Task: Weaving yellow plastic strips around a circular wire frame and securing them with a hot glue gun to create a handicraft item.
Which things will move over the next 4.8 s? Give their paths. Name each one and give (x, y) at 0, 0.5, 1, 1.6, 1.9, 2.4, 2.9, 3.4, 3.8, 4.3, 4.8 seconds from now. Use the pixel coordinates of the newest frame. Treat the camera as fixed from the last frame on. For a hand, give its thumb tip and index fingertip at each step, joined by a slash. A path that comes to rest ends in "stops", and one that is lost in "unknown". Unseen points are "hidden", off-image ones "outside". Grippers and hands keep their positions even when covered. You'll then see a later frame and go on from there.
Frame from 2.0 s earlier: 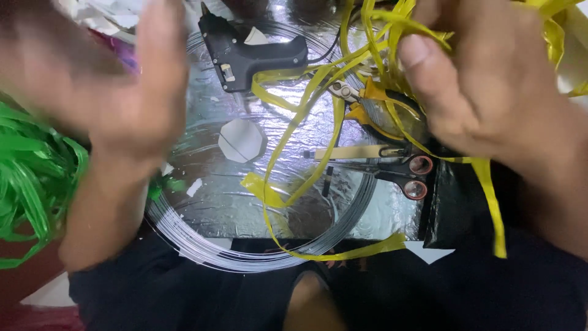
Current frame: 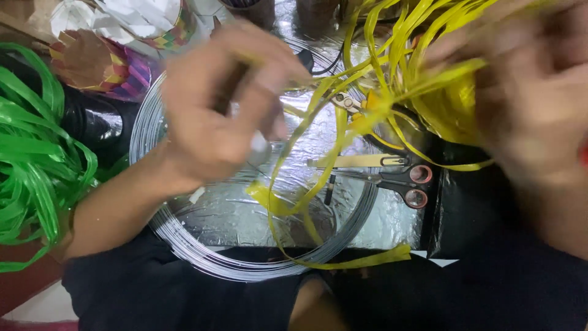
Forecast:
yellow plastic strip: (404, 90) (432, 78) (217, 36) (353, 138) (351, 125) (344, 113) (345, 141) (324, 164) (329, 162) (339, 158) (356, 133)
short thin metal wire: (246, 158) (246, 158) (246, 158) (246, 158) (246, 158) (246, 158) (246, 158) (246, 158) (254, 168) (352, 149) hidden
left hand: (274, 68)/(294, 74) (17, 44)/(20, 18) (49, 97)/(85, 77) (338, 117)/(338, 109) (344, 118)/(347, 107) (337, 108)/(339, 101) (286, 98)/(231, 100) (157, 37)/(131, 52) (217, 74)/(174, 65) (326, 168)/(330, 145) (346, 157)/(350, 150)

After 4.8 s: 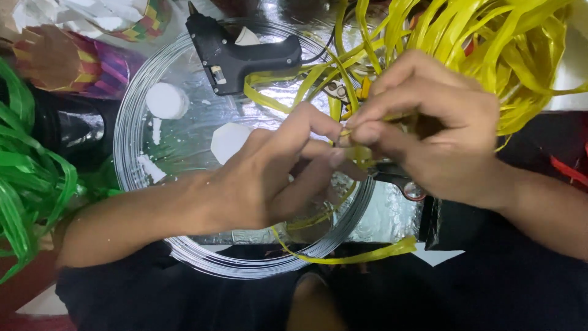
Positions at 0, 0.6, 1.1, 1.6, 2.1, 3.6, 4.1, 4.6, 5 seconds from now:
black hot glue gun: (237, 57) (237, 57) (237, 57) (237, 57) (237, 57) (272, 66) (472, 125) (429, 133) (429, 125)
yellow plastic strip: (347, 131) (339, 125) (338, 122) (342, 148) (340, 122) (204, 62) (354, 112) (341, 105) (337, 97)
short thin metal wire: hidden hidden hidden hidden (313, 82) (103, 30) (210, 52) (278, 66) (315, 74)
left hand: (336, 159)/(341, 152) (333, 142)/(334, 145) (332, 128)/(333, 148) (336, 142)/(327, 174) (266, 78)/(291, 100) (285, 126)/(292, 133) (321, 117)/(323, 118) (322, 108)/(318, 106) (321, 107)/(315, 99)
right hand: (354, 132)/(358, 122) (351, 125)/(350, 115) (344, 134)/(349, 113) (338, 154)/(340, 128) (341, 139)/(347, 99) (280, 84)/(266, 26) (416, 132)/(425, 121) (395, 126)/(394, 117) (395, 117)/(394, 114)

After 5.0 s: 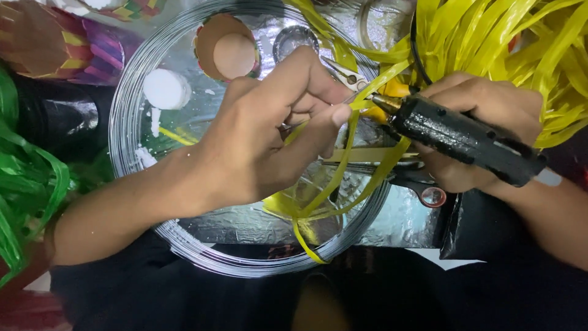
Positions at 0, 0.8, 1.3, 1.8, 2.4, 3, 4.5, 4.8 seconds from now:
black hot glue gun: (464, 138) (468, 132) (468, 132) (473, 134) (478, 126) (481, 133) (476, 140) (466, 134)
yellow plastic strip: (363, 107) (366, 113) (366, 113) (367, 114) (368, 111) (370, 113) (363, 129) (283, 138)
short thin metal wire: (353, 97) (357, 107) (357, 107) (362, 109) (362, 105) (361, 110) (352, 119) (349, 117)
left hand: (343, 118)/(337, 108) (347, 125)/(344, 116) (347, 125)/(342, 116) (348, 127)/(340, 117) (346, 123)/(344, 119) (340, 118)/(342, 120) (338, 131)/(321, 131) (333, 129)/(330, 129)
right hand: (421, 123)/(419, 119) (421, 121)/(426, 129) (423, 119)/(423, 128) (429, 123)/(427, 131) (428, 115)/(429, 124) (430, 122)/(427, 126) (426, 135)/(425, 127) (418, 122)/(414, 126)

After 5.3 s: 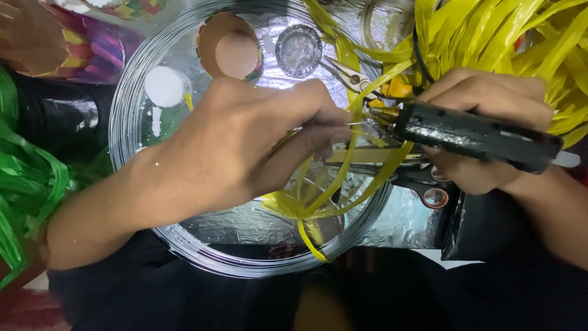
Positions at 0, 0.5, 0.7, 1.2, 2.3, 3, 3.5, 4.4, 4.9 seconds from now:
black hot glue gun: (474, 136) (502, 144) (537, 106) (273, 107) (212, 36) (239, 53) stops
yellow plastic strip: (367, 137) (356, 128) (231, 119) (246, 130) (298, 124) (394, 133) (416, 140) (400, 101) (390, 104)
short thin metal wire: (355, 123) (343, 114) (304, 110) (151, 94) (235, 89) (368, 123) (392, 150) (387, 117) (377, 120)
left hand: (339, 137)/(337, 131) (325, 124)/(318, 125) (281, 96)/(285, 98) (227, 234)/(240, 210) (163, 206)/(170, 197) (345, 144)/(342, 131) (357, 152)/(365, 150) (354, 111)/(350, 105) (357, 129)/(358, 124)
right hand: (427, 136)/(424, 127) (444, 140)/(444, 125) (471, 132)/(493, 94) (324, 128)/(297, 88) (225, 87)/(232, 19) (388, 136)/(400, 125) (416, 146)/(415, 134) (400, 108)/(411, 96) (395, 113)/(405, 98)

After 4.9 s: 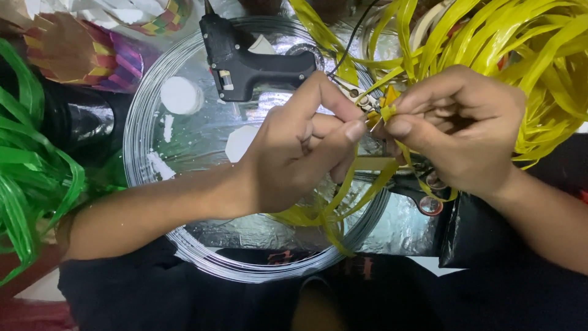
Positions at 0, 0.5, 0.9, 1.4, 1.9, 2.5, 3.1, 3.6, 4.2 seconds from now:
yellow plastic strip: (387, 113) (383, 114) (381, 112) (374, 112) (377, 106) (385, 100) (391, 100) (393, 100) (394, 112)
short thin metal wire: (375, 126) (372, 125) (372, 126) (369, 124) (368, 118) (373, 109) (380, 114) (384, 114) hidden
left hand: (357, 131)/(358, 128) (360, 137)/(358, 131) (361, 139)/(360, 132) (360, 137)/(357, 133) (361, 132)/(363, 128) (369, 109)/(364, 110) (379, 119)/(374, 115) (381, 123)/(377, 123) (383, 127)/(381, 127)
right hand: (391, 121)/(400, 108) (386, 124)/(401, 110) (384, 120)/(398, 107) (378, 122)/(390, 107) (376, 120)/(396, 98) (386, 130)/(405, 81) (385, 125)/(398, 84) (391, 117)/(401, 92) (394, 121)/(417, 90)

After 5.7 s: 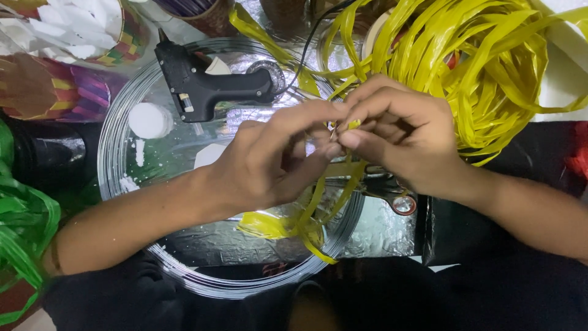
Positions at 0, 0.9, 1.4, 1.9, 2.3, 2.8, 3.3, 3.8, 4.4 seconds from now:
yellow plastic strip: (353, 124) (356, 121) (350, 131) (356, 131) (355, 132) (352, 128) (348, 146) (349, 162) (348, 144)
left hand: (333, 151)/(333, 114) (328, 150)/(342, 117) (324, 140)/(343, 113) (332, 149)/(340, 126) (332, 148)/(338, 122) (325, 144)/(336, 125) (325, 151)/(335, 135) (328, 159)/(342, 145) (324, 147)/(335, 131)
right hand: (346, 138)/(344, 125) (349, 140)/(348, 127) (354, 146)/(365, 105) (348, 146)/(355, 127) (351, 143)/(356, 130) (348, 144)/(354, 126) (356, 138)/(356, 124) (354, 149)/(364, 139) (351, 141)/(357, 111)

